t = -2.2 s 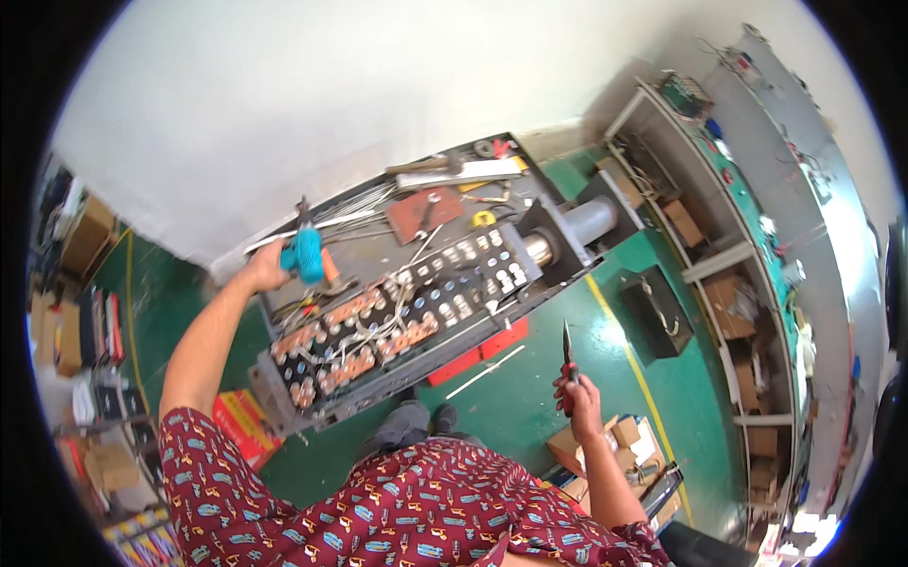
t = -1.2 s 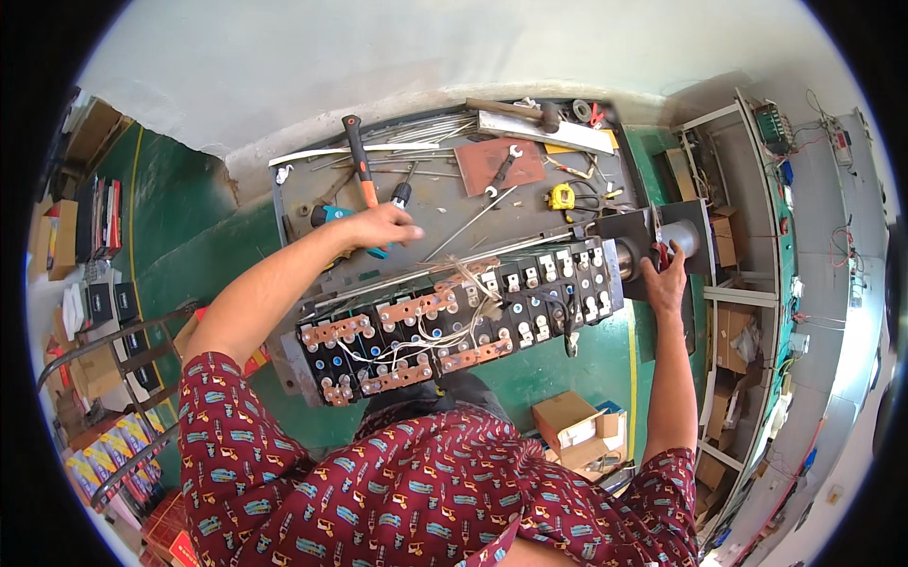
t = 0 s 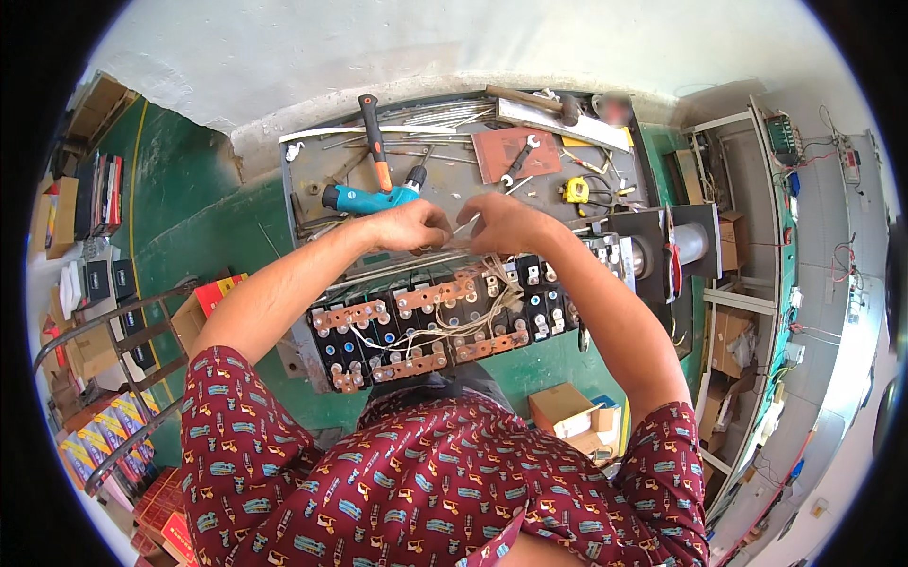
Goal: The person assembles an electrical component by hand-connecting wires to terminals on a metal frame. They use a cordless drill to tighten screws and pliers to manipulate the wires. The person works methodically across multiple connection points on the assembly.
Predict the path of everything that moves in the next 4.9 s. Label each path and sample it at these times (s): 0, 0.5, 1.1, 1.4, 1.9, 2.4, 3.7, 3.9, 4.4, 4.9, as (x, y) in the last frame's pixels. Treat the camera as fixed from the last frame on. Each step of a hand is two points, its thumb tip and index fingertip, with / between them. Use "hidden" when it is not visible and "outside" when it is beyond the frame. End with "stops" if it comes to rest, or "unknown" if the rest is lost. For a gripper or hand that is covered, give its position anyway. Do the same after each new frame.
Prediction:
copper plate with white wires: (480, 244) (515, 204) (582, 262) (604, 305) (588, 364) (563, 369) (539, 358) (536, 356) (526, 346) (525, 343)
left hand: (448, 241)/(449, 241) (481, 256)/(476, 253) (505, 274)/(498, 264) (507, 273)/(500, 266) (505, 277)/(497, 268) (503, 273)/(494, 265) (502, 269)/(493, 262) stops
right hand: (468, 250)/(465, 223) (516, 225)/(504, 196) (575, 274)/(580, 257) (589, 310)/(605, 302) (574, 364)/(589, 366) (557, 367)/(562, 360) (542, 357)/(539, 362) (540, 356)/(536, 360) (539, 345)/(535, 353) (568, 345)/(570, 343)

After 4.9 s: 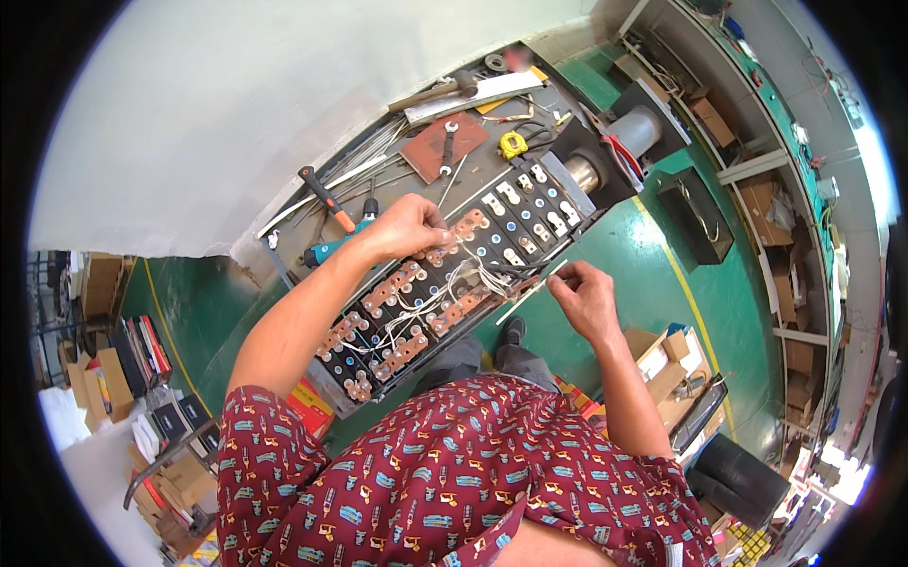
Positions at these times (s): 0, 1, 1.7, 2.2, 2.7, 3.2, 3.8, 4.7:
left hand: (449, 237)/(440, 241) (451, 234)/(450, 233) (453, 233)/(451, 232) (452, 233)/(448, 231) (446, 227)/(441, 221) (289, 388)/(291, 380) (367, 384)/(360, 380) (383, 365)/(372, 361)
right hand: (551, 280)/(556, 278) (470, 254)/(475, 240) (471, 248)/(476, 237) (470, 250)/(475, 238) (462, 239)/(471, 235) (458, 223)/(469, 213) (469, 209)/(481, 199) (475, 206)/(487, 195)

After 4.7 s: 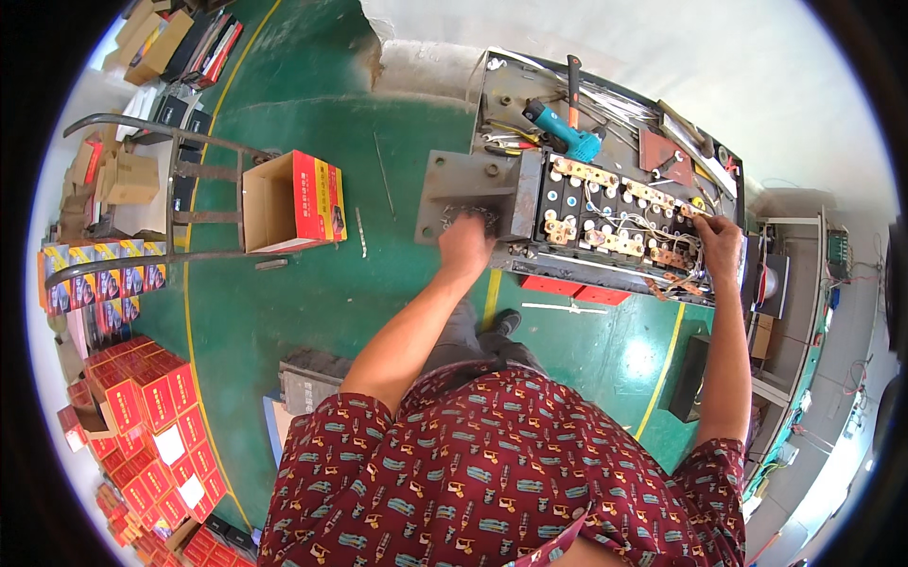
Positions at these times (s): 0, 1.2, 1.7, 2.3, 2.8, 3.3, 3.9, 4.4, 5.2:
left hand: (490, 239)/(482, 227) (668, 201)/(673, 193) (666, 208)/(664, 198) (662, 206)/(658, 191) (684, 159)/(684, 152) (446, 234)/(446, 227) (473, 233)/(473, 226) (476, 234)/(480, 231) (473, 236)/(480, 231)
right hand: (697, 217)/(701, 219) (683, 211)/(679, 215) (680, 210)/(678, 215) (678, 212)/(682, 216) (677, 208)/(679, 212) (693, 218)/(695, 218) stops

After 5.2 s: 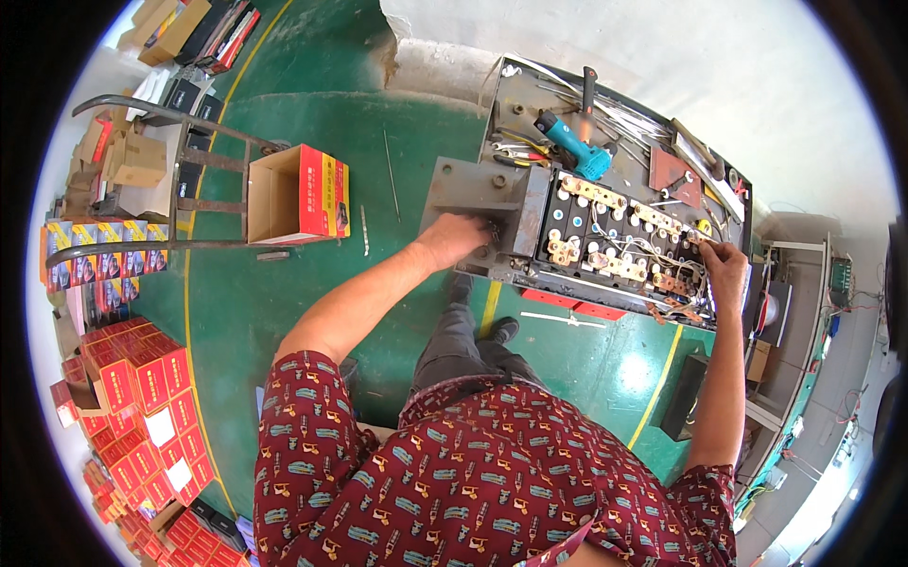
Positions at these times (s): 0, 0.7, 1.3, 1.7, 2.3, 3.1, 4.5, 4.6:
left hand: (475, 246)/(482, 241) (453, 255)/(455, 245) (468, 245)/(468, 238) (450, 230)/(447, 225) (697, 213)/(691, 206) (687, 224)/(687, 222) (702, 225)/(701, 222) (703, 228)/(701, 225)
right hand: (703, 245)/(704, 245) (703, 244)/(704, 246) (697, 243)/(699, 244) (687, 244)/(689, 247) (686, 242)/(688, 244) (698, 241)/(701, 244) (664, 248)/(693, 242) (662, 248)/(694, 242)

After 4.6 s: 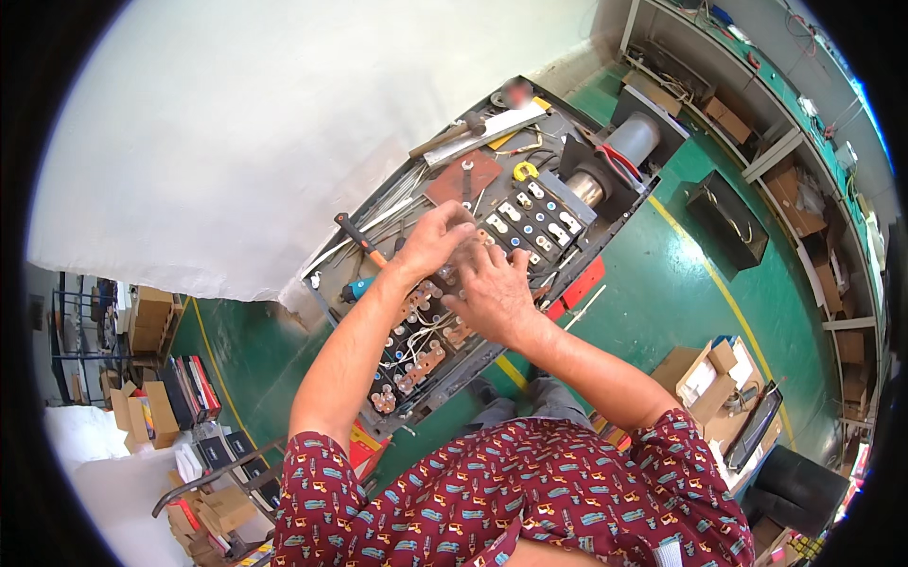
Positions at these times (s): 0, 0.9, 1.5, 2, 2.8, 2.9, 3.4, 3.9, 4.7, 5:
red-handled pliers: (617, 159) (617, 159) (617, 159) (604, 148) (704, 214) (688, 275) (535, 469) hidden hidden hidden
left hand: (470, 226)/(470, 223) (480, 230)/(475, 231) (480, 231)/(476, 228) (431, 208)/(427, 207) (398, 482)/(398, 483) (399, 487)/(399, 487) (314, 412)/(315, 410) (278, 407)/(277, 407) (313, 219)/(315, 219) (349, 181)/(354, 181)
right hand: (449, 300)/(468, 254) (457, 308)/(466, 261) (457, 304)/(466, 256) (599, 163)/(609, 138) (685, 223)/(709, 218) (677, 295)/(700, 290) (529, 480)/(545, 479) (438, 485)/(450, 487) (312, 423)/(321, 431) (306, 375)/(312, 383)

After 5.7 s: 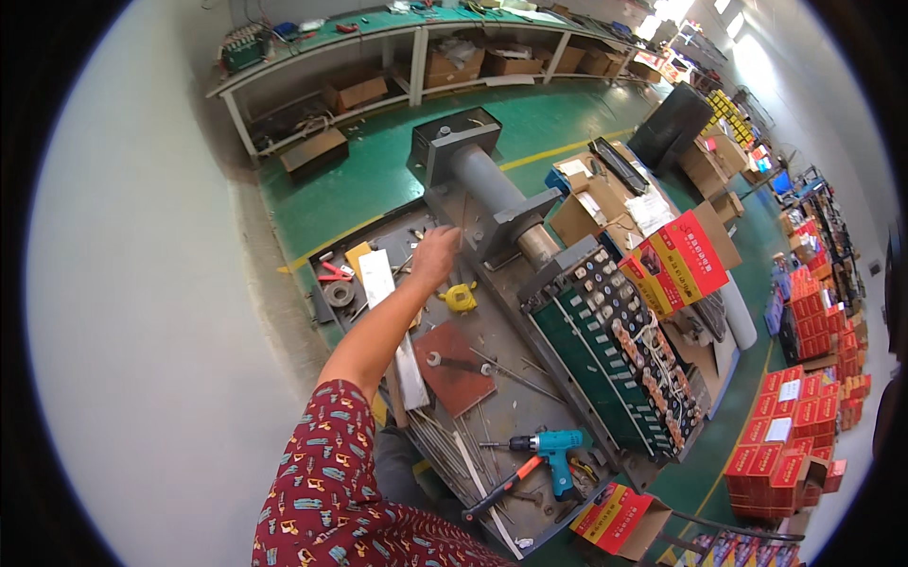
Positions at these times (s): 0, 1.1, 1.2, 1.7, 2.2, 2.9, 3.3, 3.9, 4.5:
red-handled pliers: hidden (545, 519) (536, 509) (528, 483) (511, 479) (540, 467) (550, 474) (548, 473) (543, 486)
left hand: (452, 247)/(456, 229) (440, 269)/(440, 264) (432, 288)/(434, 284) (435, 315)/(429, 314) (441, 324)/(430, 317) (571, 399)/(572, 398) (574, 423)/(570, 428) (573, 417)/(571, 422) (573, 429)/(566, 432)
right hand: outside (536, 524)/(534, 516) (529, 511)/(527, 503) (521, 492)/(516, 485) (504, 483)/(501, 479) (540, 485)/(534, 464) (547, 493)/(538, 474) (549, 492)/(537, 474) (548, 500)/(533, 479)

